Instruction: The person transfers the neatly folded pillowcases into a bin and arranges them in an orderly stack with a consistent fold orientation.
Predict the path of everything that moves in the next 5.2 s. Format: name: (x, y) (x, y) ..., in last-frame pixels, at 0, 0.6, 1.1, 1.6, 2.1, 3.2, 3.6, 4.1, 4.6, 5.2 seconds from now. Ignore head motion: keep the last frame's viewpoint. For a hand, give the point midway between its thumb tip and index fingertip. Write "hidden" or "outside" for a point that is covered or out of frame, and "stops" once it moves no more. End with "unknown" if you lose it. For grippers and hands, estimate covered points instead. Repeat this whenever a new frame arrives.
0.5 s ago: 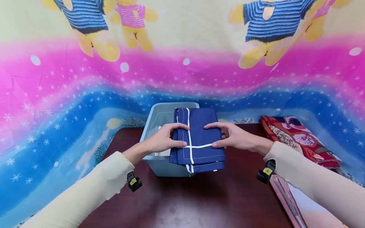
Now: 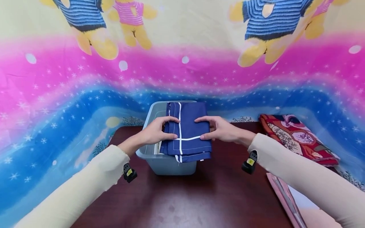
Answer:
navy pillowcase with white stripes: (188, 130) (177, 126) (175, 128) (176, 129) (175, 128) (174, 130) (178, 134) stops
left hand: (181, 129) (171, 124) (168, 127) (168, 128) (167, 129) (167, 129) (168, 126) (170, 129) (172, 130) (177, 131)
right hand: (199, 130) (188, 125) (185, 127) (185, 128) (184, 128) (183, 128) (183, 127) (185, 125) (188, 125) (190, 126)

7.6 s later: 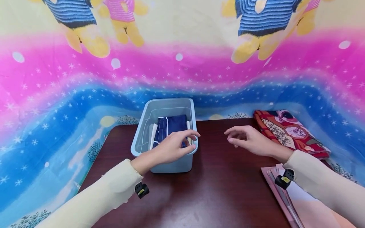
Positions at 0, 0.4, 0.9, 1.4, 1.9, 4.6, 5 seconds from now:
left hand: (200, 142) (208, 144) (216, 148) (222, 152) (228, 158) (230, 180) (230, 180)
right hand: (228, 138) (235, 138) (242, 140) (251, 140) (261, 137) unknown

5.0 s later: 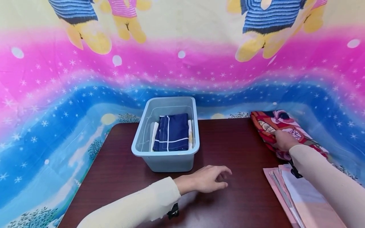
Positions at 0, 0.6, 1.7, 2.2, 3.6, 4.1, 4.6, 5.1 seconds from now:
red patterned pillowcase: (286, 134) (272, 136) (252, 137) (246, 137) (240, 138) (240, 137) (234, 139) (234, 147)
left hand: (232, 181) (232, 181) (225, 182) (222, 179) (224, 160) (222, 145) (218, 141) (217, 143)
right hand: (275, 141) (263, 143) (240, 143) (233, 141) (249, 130) (256, 131) (250, 136) (247, 141)

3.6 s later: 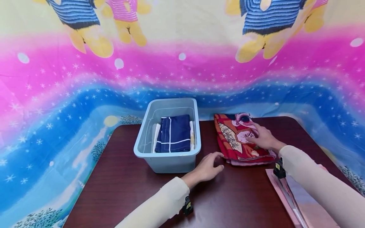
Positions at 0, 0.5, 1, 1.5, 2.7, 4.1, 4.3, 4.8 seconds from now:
red patterned pillowcase: (242, 139) (242, 138) (236, 140) (235, 148) (235, 154) (235, 154) (235, 155) (238, 154)
left hand: (225, 161) (223, 146) (219, 142) (219, 144) (224, 152) (225, 152) (225, 152) (228, 154)
right hand: (251, 131) (258, 132) (252, 136) (249, 142) (245, 152) (245, 152) (245, 152) (248, 151)

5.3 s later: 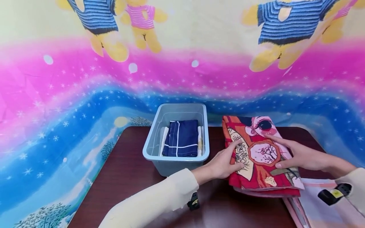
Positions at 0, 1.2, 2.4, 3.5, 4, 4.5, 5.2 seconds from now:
red patterned pillowcase: (259, 154) (236, 137) (195, 124) (182, 122) (180, 124) (180, 126) (179, 129)
left hand: (246, 152) (221, 135) (182, 122) (171, 120) (170, 122) (171, 125) (170, 129)
right hand: (272, 148) (252, 132) (209, 121) (194, 119) (192, 122) (192, 124) (190, 127)

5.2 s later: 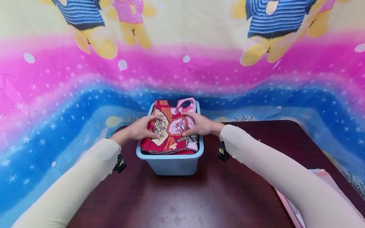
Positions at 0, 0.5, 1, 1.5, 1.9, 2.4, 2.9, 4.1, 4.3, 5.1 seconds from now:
red patterned pillowcase: (172, 126) (173, 126) (173, 128) (173, 128) (173, 129) (173, 130) (173, 130) (174, 131) (174, 132) (175, 136)
left hand: (163, 127) (164, 128) (165, 130) (166, 131) (166, 132) (166, 134) (165, 134) (165, 137) stops
right hand: (183, 124) (183, 125) (182, 128) (181, 130) (182, 131) (181, 133) (182, 132) (182, 135) stops

